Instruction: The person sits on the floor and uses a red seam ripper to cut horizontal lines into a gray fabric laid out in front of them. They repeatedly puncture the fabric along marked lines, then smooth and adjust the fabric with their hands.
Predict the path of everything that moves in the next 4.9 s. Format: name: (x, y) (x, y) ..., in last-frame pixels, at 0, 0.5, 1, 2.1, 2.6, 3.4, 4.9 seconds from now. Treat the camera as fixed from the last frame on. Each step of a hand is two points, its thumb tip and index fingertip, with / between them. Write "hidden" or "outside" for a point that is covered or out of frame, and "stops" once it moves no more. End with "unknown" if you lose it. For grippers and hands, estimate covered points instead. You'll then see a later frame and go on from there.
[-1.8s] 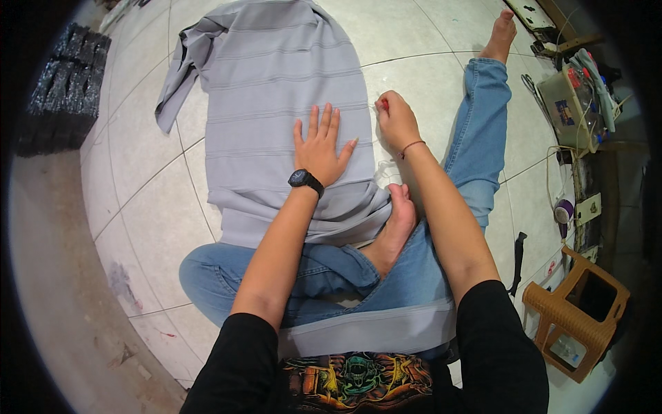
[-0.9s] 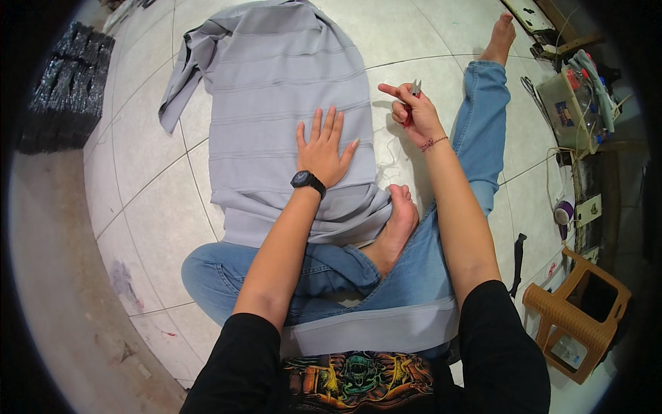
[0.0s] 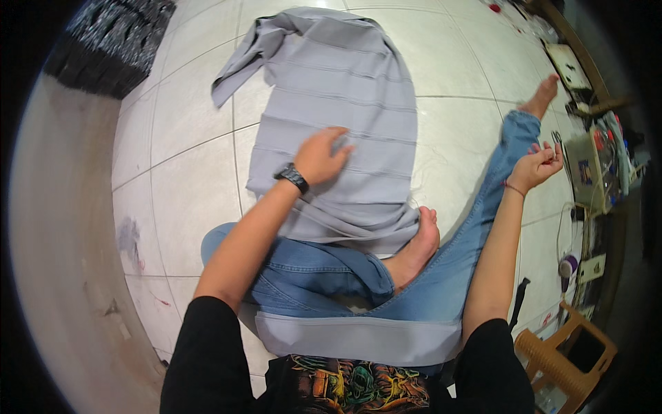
gray fabric garment: (341, 114) (334, 109) (329, 112) (327, 112) (325, 106) (322, 104) (318, 103)
red thread snips: (551, 155) (326, 117) (283, 109) (281, 107) (298, 86) (287, 113) (294, 103)
left hand: (347, 148)/(340, 130) (280, 114)/(272, 115) (276, 111)/(276, 110) (274, 110)/(274, 107) (280, 117)/(280, 115) (274, 120)/(282, 111) (273, 119)/(279, 112)
right hand: (546, 150)/(549, 144) (324, 107)/(326, 123) (276, 99)/(281, 113) (275, 98)/(280, 107) (282, 89)/(295, 94) (284, 103)/(287, 116) (280, 104)/(287, 111)

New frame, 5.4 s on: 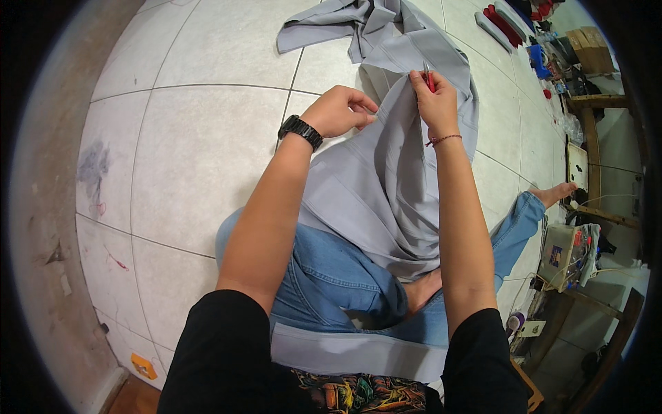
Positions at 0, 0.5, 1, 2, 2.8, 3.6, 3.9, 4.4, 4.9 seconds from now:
red thread snips: (429, 80) (433, 96) (395, 110) (413, 104) (396, 119) (399, 120) (407, 116) (435, 111) (385, 133)
left hand: (373, 120)/(372, 113) (379, 115)/(374, 108) (381, 110)/(381, 100) (381, 110)/(383, 102) (380, 117)/(383, 109) (381, 121)/(385, 111) (381, 116)/(386, 109) (379, 138)/(374, 132) (370, 133)/(367, 125)
right hand: (411, 73)/(411, 82) (414, 82)/(416, 90) (400, 95)/(388, 111) (395, 93)/(392, 103) (401, 107)/(389, 120) (398, 109)/(390, 119) (393, 104)/(390, 109) (421, 101)/(423, 106) (387, 123)/(376, 143)

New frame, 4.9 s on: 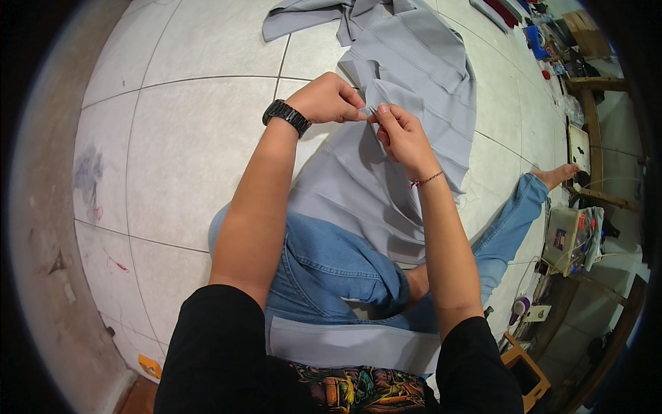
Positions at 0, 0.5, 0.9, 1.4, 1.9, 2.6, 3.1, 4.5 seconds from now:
red thread snips: (378, 115) (375, 117) (375, 117) (373, 115) (386, 115) (385, 119) (413, 113) (379, 111)
left hand: (362, 116)/(359, 109) (361, 116)/(361, 108) (360, 116)/(361, 108) (361, 116)/(360, 109) (360, 116)/(359, 109) (342, 155)/(328, 148) (368, 113)/(364, 111) (368, 112)/(368, 106)
right hand: (380, 104)/(370, 126) (378, 104)/(366, 126) (377, 104)/(367, 125) (372, 107)/(366, 122) (368, 110)/(370, 118) (374, 118)/(382, 120) (398, 101)/(403, 109) (381, 100)/(372, 115)

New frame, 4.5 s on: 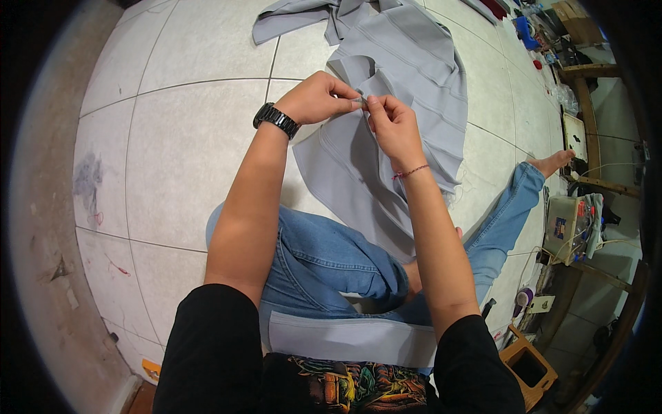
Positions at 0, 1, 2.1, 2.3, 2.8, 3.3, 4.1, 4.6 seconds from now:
gray fabric garment: (395, 98) (392, 97) (394, 95) (394, 94) (394, 95) (400, 111) (361, 90) (372, 92)
red thread snips: (368, 106) (418, 95) (364, 109) (363, 107) (372, 110) (474, 176) (472, 194) (470, 207)
left hand: (358, 107)/(357, 102) (350, 115)/(349, 110) (352, 108)/(356, 100) (352, 108)/(354, 100) (351, 108)/(353, 101) (383, 118)/(375, 105) (356, 119)/(344, 89) (389, 150)/(391, 114)
right hand: (370, 95)/(361, 110) (401, 83)/(406, 87) (367, 99)/(356, 111) (366, 99)/(356, 110) (374, 98)/(368, 108) (469, 170)/(469, 171) (459, 188)/(469, 187) (404, 187)/(410, 189)

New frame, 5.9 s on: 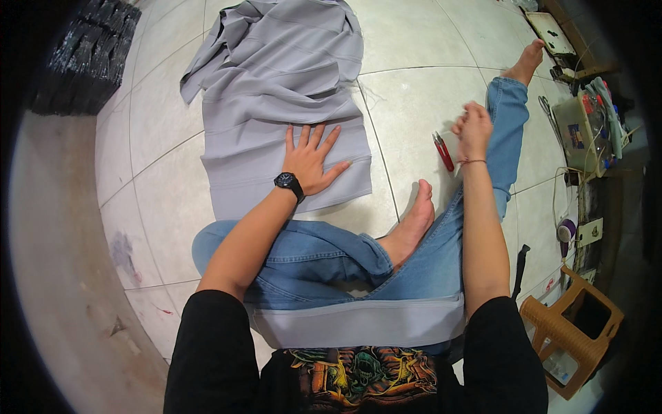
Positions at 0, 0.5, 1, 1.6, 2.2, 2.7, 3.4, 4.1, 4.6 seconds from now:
left hand: (346, 164)/(338, 127) (256, 137)/(226, 137) (230, 125)/(204, 126) (240, 120)/(214, 120) (241, 120)/(217, 118) (238, 118)/(217, 117) (232, 124)/(214, 119) stops
right hand: (451, 104)/(446, 103) (364, 148)/(368, 158) (413, 150)/(419, 151) (357, 211)/(362, 225) (326, 213)/(331, 211) (393, 224)/(406, 220) (394, 289)/(419, 274) (360, 261)/(373, 257) (377, 209)/(385, 202)

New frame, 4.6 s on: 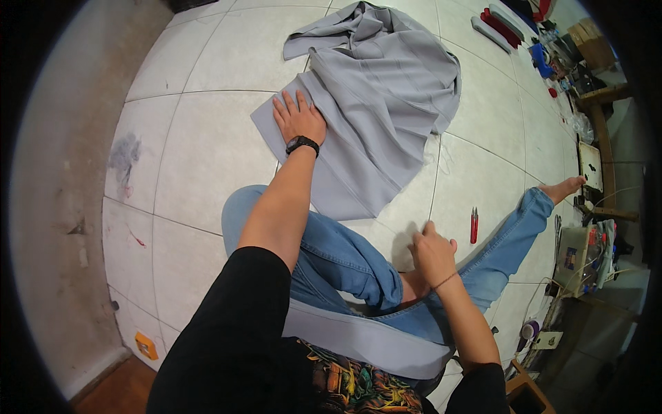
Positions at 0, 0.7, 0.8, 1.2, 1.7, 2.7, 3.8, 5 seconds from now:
right hand: (407, 247)/(417, 244) (425, 264)/(435, 269) (417, 250)/(428, 251) (399, 227)/(397, 243) (430, 250)/(440, 251) (385, 234)/(396, 228) (389, 213)/(400, 212) (385, 189)/(386, 188)

